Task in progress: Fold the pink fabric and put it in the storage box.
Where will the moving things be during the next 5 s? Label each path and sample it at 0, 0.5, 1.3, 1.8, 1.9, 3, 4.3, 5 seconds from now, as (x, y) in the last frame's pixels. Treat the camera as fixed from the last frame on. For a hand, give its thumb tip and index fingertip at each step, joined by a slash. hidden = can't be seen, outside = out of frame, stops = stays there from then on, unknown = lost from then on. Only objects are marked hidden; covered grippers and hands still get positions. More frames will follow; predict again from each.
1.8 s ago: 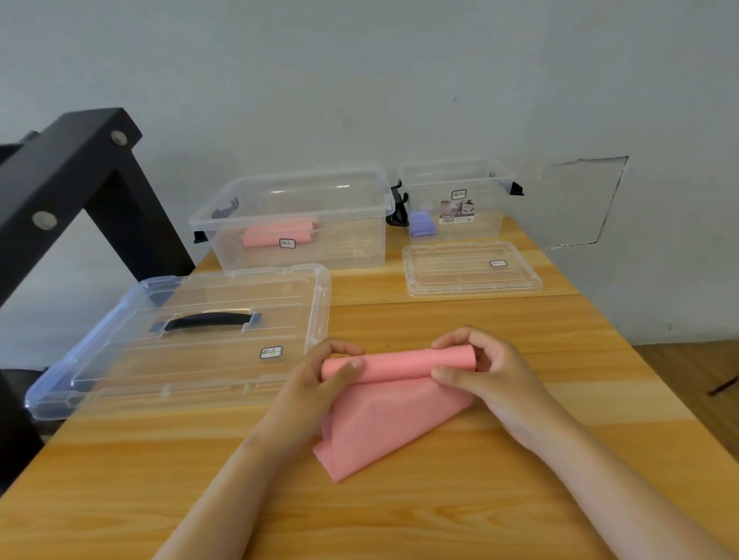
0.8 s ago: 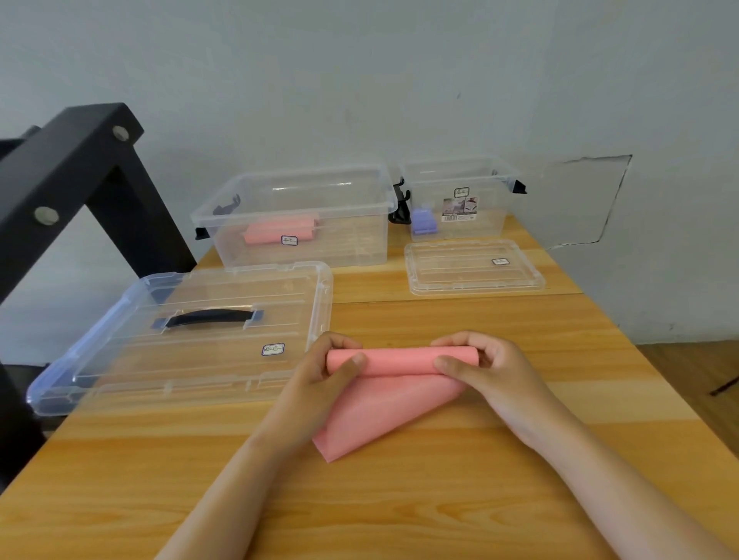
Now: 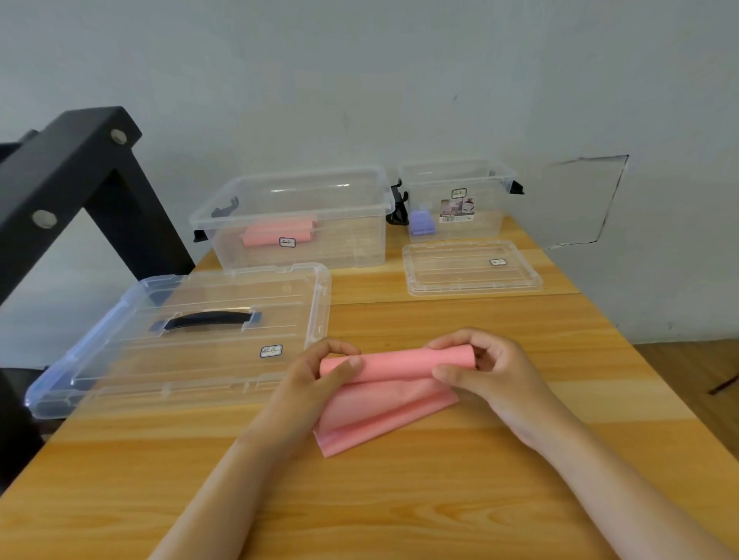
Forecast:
pink fabric: (393, 384) (399, 389) (399, 394) (395, 386) (397, 378) (394, 370) (397, 359) (397, 328)
left hand: (365, 356)/(362, 361) (372, 362)/(358, 343) (371, 376)/(370, 351) (370, 372)/(361, 351) (367, 367)/(365, 351) (376, 378)/(359, 352) (362, 357)/(354, 352) (353, 331)/(365, 331)
right hand: (429, 371)/(429, 350) (429, 372)/(430, 346) (435, 358)/(428, 354) (429, 365)/(426, 354) (427, 371)/(433, 350) (420, 371)/(420, 356) (431, 357)/(424, 343) (448, 328)/(439, 318)

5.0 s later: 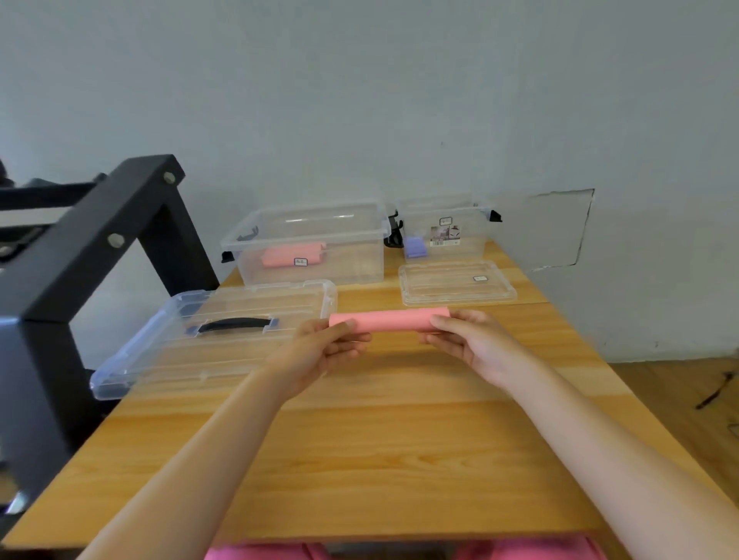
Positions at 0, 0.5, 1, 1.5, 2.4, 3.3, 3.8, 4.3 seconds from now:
pink fabric: (389, 320) (351, 270) (299, 206) (282, 209) (297, 267) (290, 273) (290, 266) (288, 239)
left hand: (355, 322)/(364, 323) (315, 262)/(322, 270) (272, 203)/(274, 208) (262, 205)/(261, 214) (278, 257)/(280, 268) (276, 276)/(272, 265) (279, 259)/(278, 254) (267, 217)/(268, 207)
right hand: (429, 319)/(423, 313) (390, 259)/(388, 263) (327, 198)/(328, 205) (305, 198)/(309, 207) (315, 256)/(322, 260) (313, 266)/(320, 266) (315, 261)/(321, 264) (286, 216)/(288, 206)

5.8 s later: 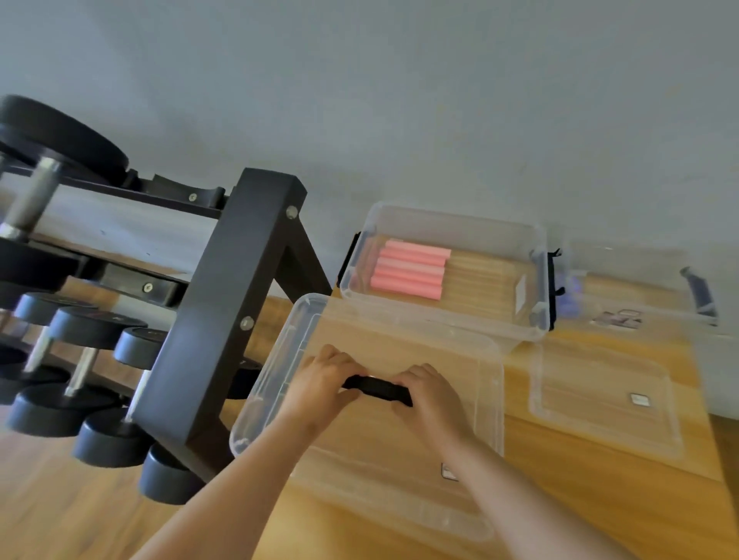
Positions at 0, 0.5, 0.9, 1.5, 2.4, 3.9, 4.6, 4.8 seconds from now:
large clear lid with black handle: (376, 398) (412, 384) (424, 328) (442, 287) (436, 291) (421, 287) (438, 266) (441, 266)
large clear storage box: (448, 271) (448, 271) (448, 271) (448, 271) (448, 271) (422, 293) (437, 278) (438, 280)
left hand: (359, 390)/(367, 371) (424, 368)/(429, 349) (426, 291)/(430, 275) (430, 262)/(435, 250) (365, 259)/(345, 254) (344, 269)/(337, 250) (371, 248)/(361, 226) (439, 254)/(420, 227)
right hand: (393, 393)/(382, 376) (456, 372)/(442, 353) (457, 303)/(452, 287) (456, 283)/(452, 255) (524, 284)/(551, 273) (512, 304)/(533, 287) (528, 285)/(552, 259) (549, 290)/(568, 258)

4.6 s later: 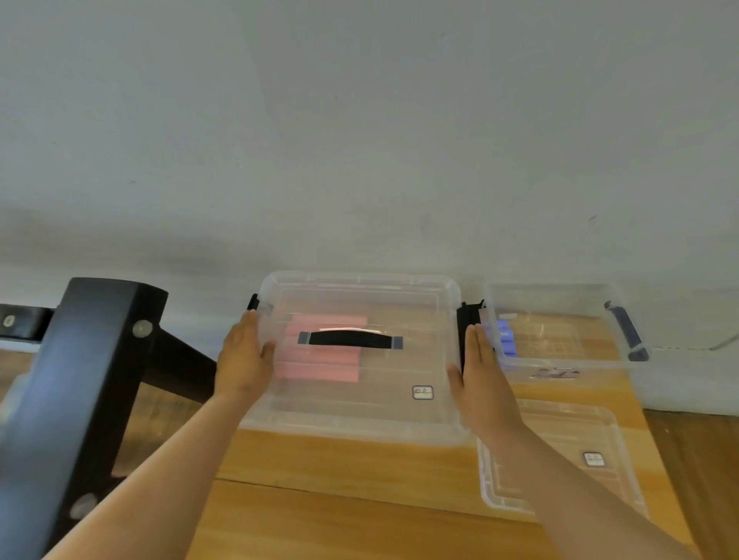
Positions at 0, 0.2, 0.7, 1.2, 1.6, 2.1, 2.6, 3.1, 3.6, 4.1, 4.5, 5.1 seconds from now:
small clear lid: (560, 460) (560, 460) (560, 460) (558, 456) (562, 465) (592, 455) (576, 328) (559, 316) (568, 320) (578, 328) (575, 336) (552, 341)
small clear storage box: (554, 331) (554, 331) (554, 331) (554, 331) (554, 331) (554, 331) (554, 331) (554, 331) (570, 334) (579, 341) (576, 349) (553, 353)
left hand: (269, 339)/(256, 311) (346, 340)/(322, 308) (572, 404)/(538, 357) (525, 448)/(482, 418) (521, 463)/(486, 425) (521, 446)/(509, 423) (513, 331)/(504, 303) (495, 317)/(487, 300) (513, 324)/(480, 315) (518, 331)/(488, 313) (516, 336)/(497, 316) (491, 335)/(450, 311)
right hand: (453, 359)/(474, 322) (474, 368)/(488, 324) (580, 430)/(576, 373) (585, 475)/(611, 420) (600, 466)/(616, 425) (659, 427)/(663, 399) (666, 341)/(643, 308) (632, 326)/(622, 299) (641, 329)/(657, 311) (657, 335)/(654, 322) (654, 346)/(650, 330) (632, 353)/(631, 333)

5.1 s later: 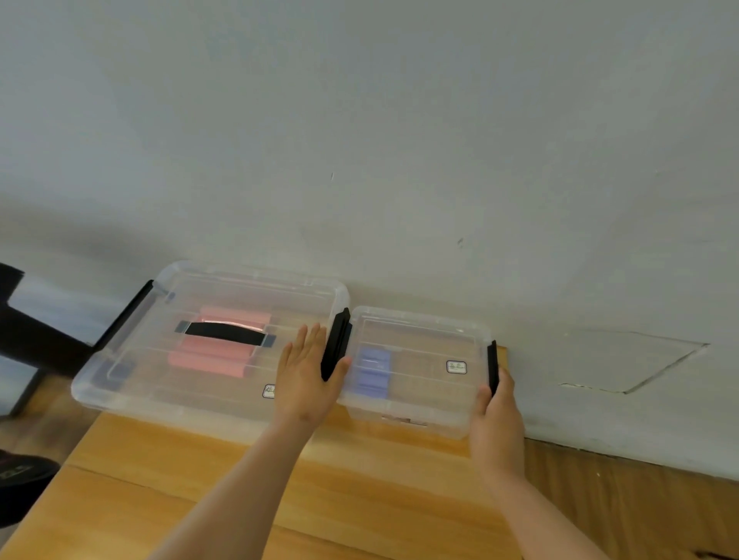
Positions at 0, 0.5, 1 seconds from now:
small clear lid: (416, 363) (423, 337) (421, 334)
small clear storage box: (415, 375) (422, 350) (420, 349)
left hand: (346, 350)/(319, 321) (355, 328)/(327, 301) (371, 364)/(330, 305)
right hand: (486, 383)/(497, 364) (489, 358)/(496, 342) (475, 355)/(506, 334)

